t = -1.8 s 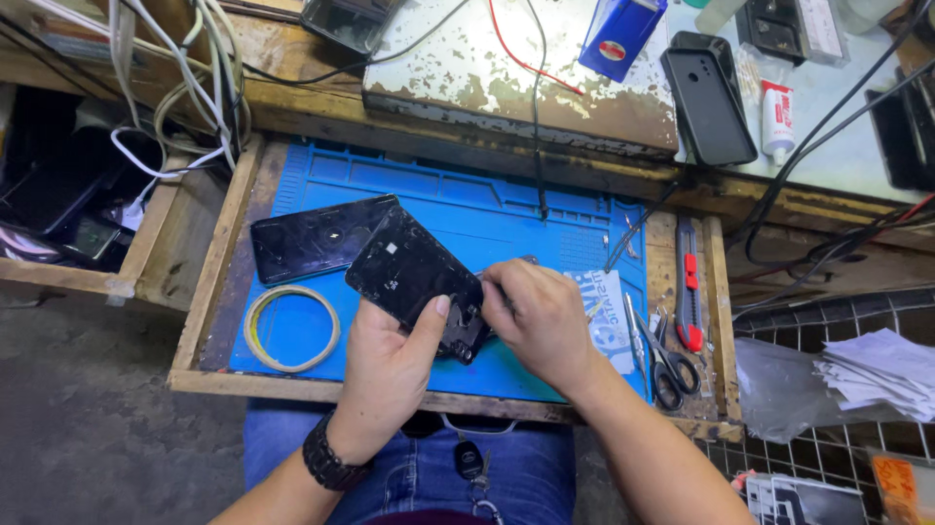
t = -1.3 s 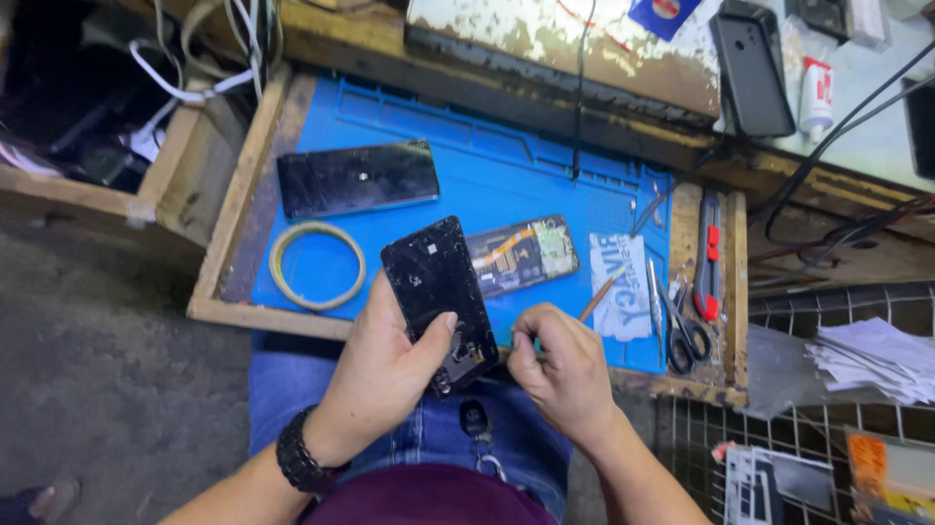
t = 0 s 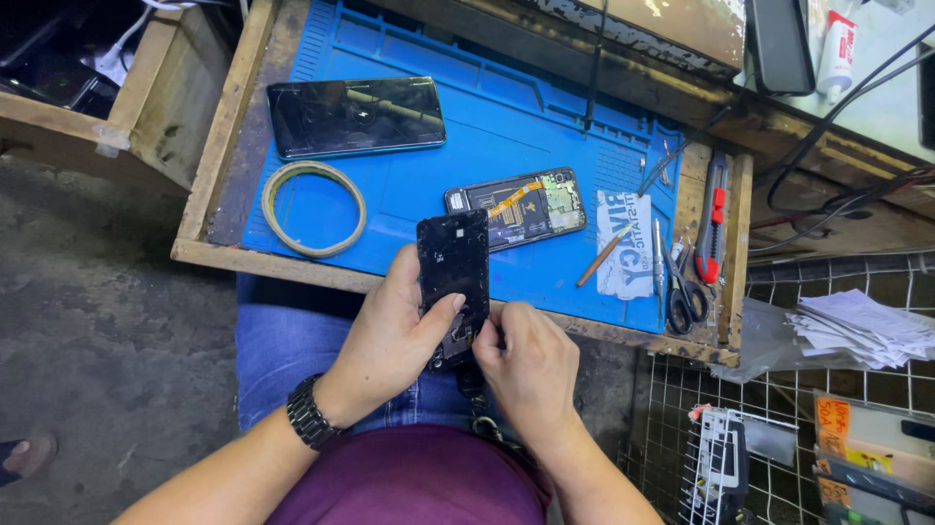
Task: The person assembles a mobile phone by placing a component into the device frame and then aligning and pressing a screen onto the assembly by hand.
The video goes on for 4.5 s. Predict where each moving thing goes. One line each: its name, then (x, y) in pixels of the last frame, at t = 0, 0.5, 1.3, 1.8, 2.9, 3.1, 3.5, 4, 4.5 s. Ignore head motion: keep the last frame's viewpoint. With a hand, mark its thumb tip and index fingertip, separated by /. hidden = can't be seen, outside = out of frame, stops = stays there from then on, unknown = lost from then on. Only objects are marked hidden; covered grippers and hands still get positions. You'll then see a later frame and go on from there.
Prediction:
black phone back cover: (453, 287) (456, 286) (461, 283) (461, 284) (466, 282) (465, 281) (459, 283) (462, 286) (469, 338)
left hand: (458, 299)/(453, 255) (457, 296)/(444, 256) (459, 295)/(438, 264) (459, 294)/(442, 255) (463, 294)/(439, 261) (461, 296)/(438, 266) (455, 295)/(439, 251) (460, 296)/(437, 262) (465, 352)/(477, 297)
right hand: (489, 322)/(502, 331) (490, 320)/(502, 325) (504, 323)/(512, 325) (496, 331)/(497, 322) (507, 315)/(517, 315) (514, 313)/(525, 312) (546, 292)/(550, 286) (489, 327)/(490, 312) (559, 360)/(549, 360)

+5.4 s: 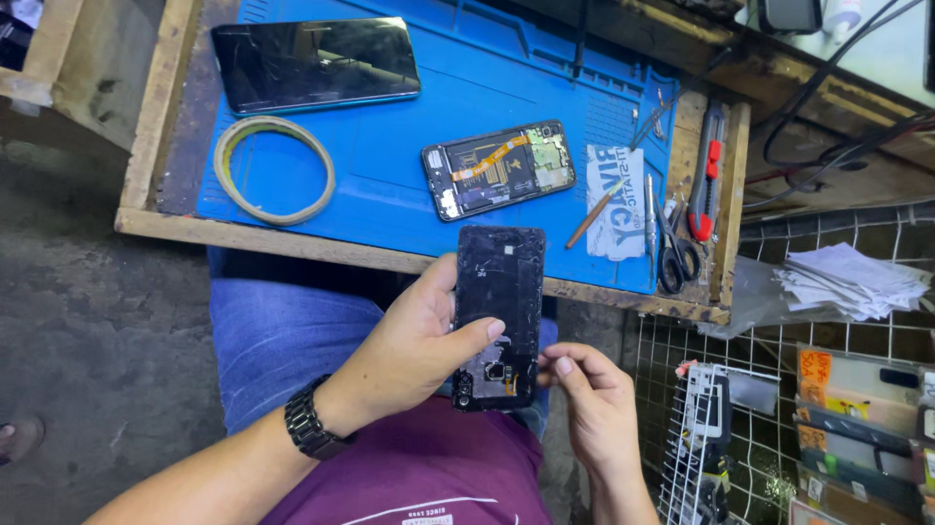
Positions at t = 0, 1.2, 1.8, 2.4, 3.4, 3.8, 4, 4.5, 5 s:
black phone back cover: (497, 316) (506, 322) (489, 319) (492, 325) (488, 336) (499, 336) (501, 338) (496, 338) (491, 337)
left hand: (497, 328)/(509, 268) (495, 343)/(489, 275) (482, 336)/(482, 278) (487, 344)/(474, 289) (488, 346)/(498, 282) (491, 358)/(495, 299) (492, 361)/(492, 305) (490, 359)/(490, 310) (491, 356)/(492, 302)
right hand: (562, 360)/(550, 349) (529, 358)/(528, 364) (564, 338)/(555, 338) (514, 355)/(516, 358) (568, 343)/(576, 328) (516, 352)/(514, 343) (524, 347)/(518, 354) (523, 348)/(524, 347) (515, 353)/(519, 337)

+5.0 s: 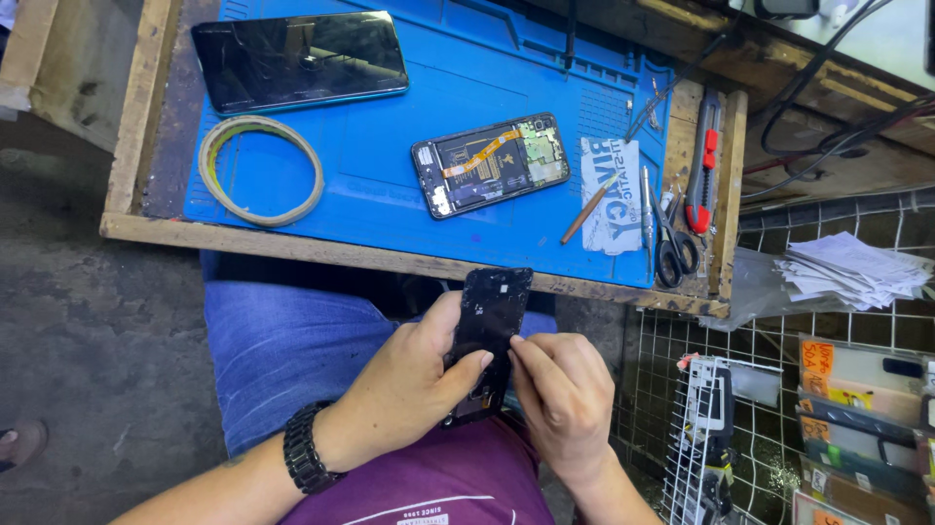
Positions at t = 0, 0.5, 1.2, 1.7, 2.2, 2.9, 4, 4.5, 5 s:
black phone back cover: (488, 338) (490, 340) (501, 355) (486, 350) (493, 362) (500, 348) (470, 363) (468, 388) (475, 381)
left hand: (488, 358)/(488, 303) (477, 359)/(477, 303) (465, 351)/(470, 343) (438, 335)/(446, 329) (488, 364)/(489, 354) (488, 368)/(473, 358) (470, 344)/(472, 339) (478, 353)/(496, 351) (481, 360)/(496, 353)
right hand: (513, 354)/(516, 337) (570, 336)/(575, 338) (569, 330)/(572, 309) (561, 346)/(562, 311) (530, 354)/(525, 316) (523, 340)/(534, 302) (558, 326)/(559, 309) (570, 336)/(568, 322) (550, 344)/(540, 340)

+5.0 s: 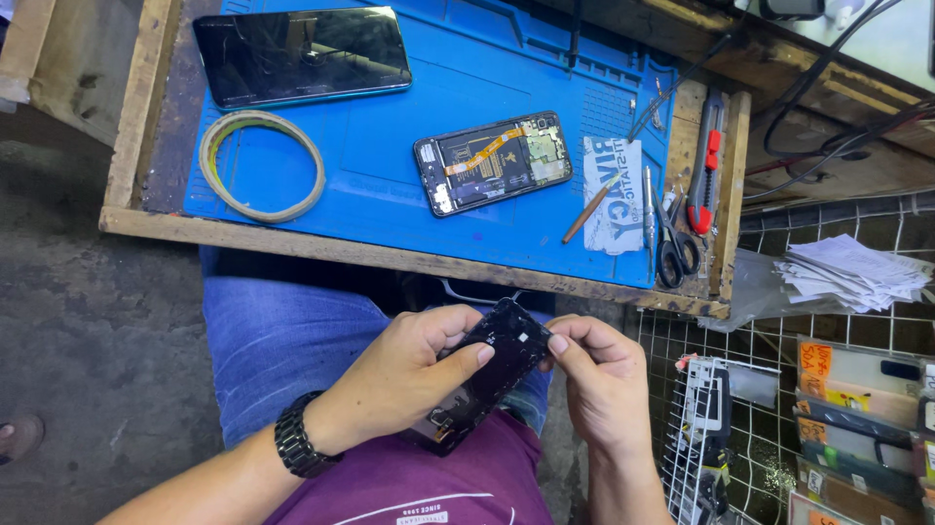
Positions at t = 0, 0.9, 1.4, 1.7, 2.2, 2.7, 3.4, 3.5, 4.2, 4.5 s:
black phone back cover: (481, 375) (504, 346) (508, 340) (505, 336) (501, 325) (496, 334) (495, 307) (481, 317) (468, 266) (477, 259)
left hand: (488, 353)/(502, 347) (489, 361)/(492, 348) (492, 361)/(490, 349) (490, 355)/(487, 347) (481, 349)/(483, 329) (482, 356)/(486, 336) (483, 324)/(485, 308) (472, 308)/(483, 295) (441, 252)/(457, 227) (446, 268)/(459, 264)
right hand: (555, 339)/(546, 334) (542, 335)/(534, 330) (537, 324)/(529, 325) (535, 319)/(529, 322) (529, 311)/(526, 305) (531, 312)/(527, 309) (544, 287)/(540, 287) (545, 290)/(542, 289) (505, 320)/(493, 314) (527, 310)/(511, 302)

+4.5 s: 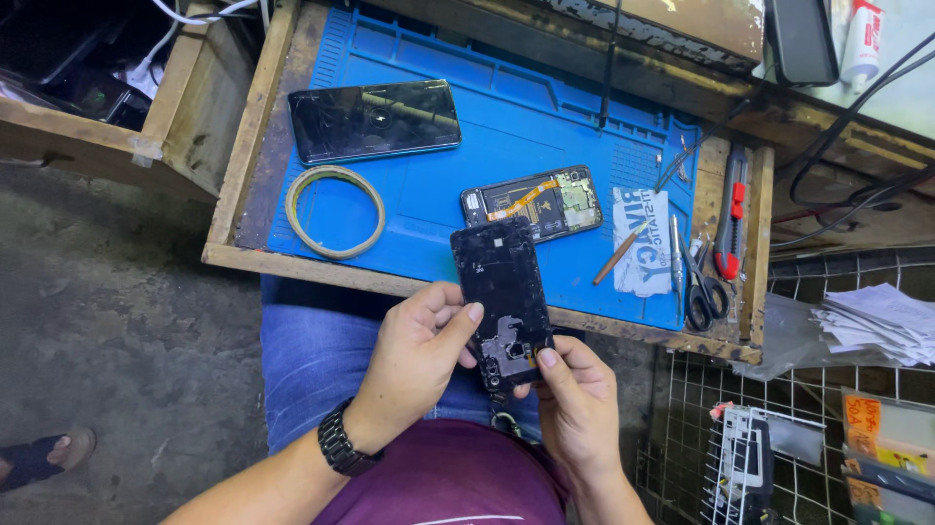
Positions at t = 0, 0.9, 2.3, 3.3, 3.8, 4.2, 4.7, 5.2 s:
black phone back cover: (503, 303) (526, 290) (557, 299) (551, 294) (534, 314) (519, 334) (507, 347) (478, 398)
left hand: (476, 311)/(487, 308) (484, 331)/(489, 325) (474, 355)/(466, 354) (511, 373)/(493, 384) (495, 336)/(492, 343) (478, 308)/(478, 322) (461, 319)/(476, 329) (469, 418)/(470, 365)
right hand: (547, 352)/(532, 344) (561, 351)/(550, 335) (578, 366)/(581, 353) (575, 359)/(569, 344) (568, 373)/(561, 358) (563, 382)/(555, 369) (562, 391)/(552, 376) (532, 412)/(524, 387)

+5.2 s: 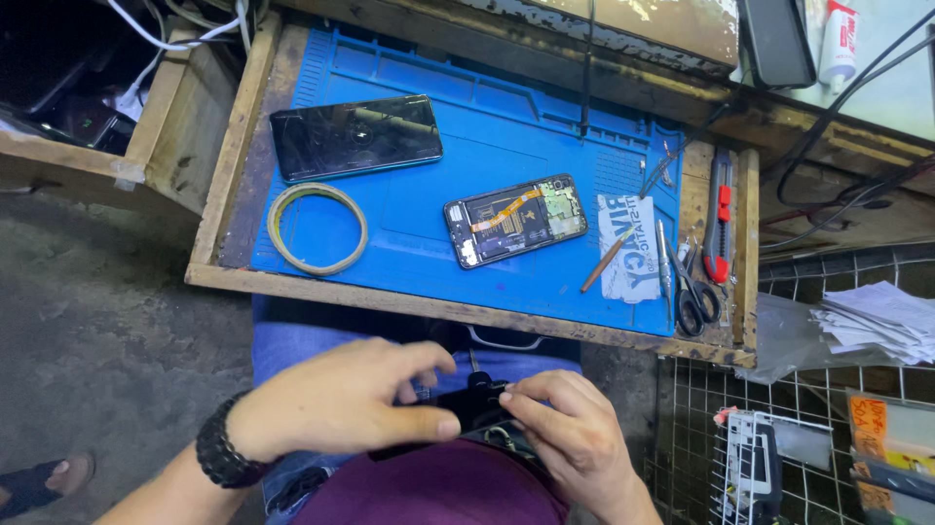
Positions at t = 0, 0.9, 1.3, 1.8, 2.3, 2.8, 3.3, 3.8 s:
black phone back cover: (460, 410) (554, 203) (553, 210) (526, 237) (519, 241) (527, 234) (513, 236) (523, 238)
opened phone body with orange flex cable: (514, 220) (514, 220) (534, 230) hidden hidden hidden (531, 252) hidden
small green-handled tool: hidden hidden hidden hidden (576, 220) (623, 253) (613, 246) (603, 240)
left hand: (449, 431)/(452, 376) (538, 239)/(539, 182) (538, 245)/(535, 202) (500, 269)/(508, 220) (499, 273)/(503, 219) (500, 273)/(516, 220) (492, 274)/(499, 214) (501, 274)/(512, 216)
right hand: (517, 422)/(506, 397) (566, 359)/(573, 334) (566, 346)/(571, 326) (568, 337)/(572, 321) (578, 257)/(545, 212) (601, 232)/(605, 216) (623, 228)/(618, 220) (615, 230)/(610, 224)

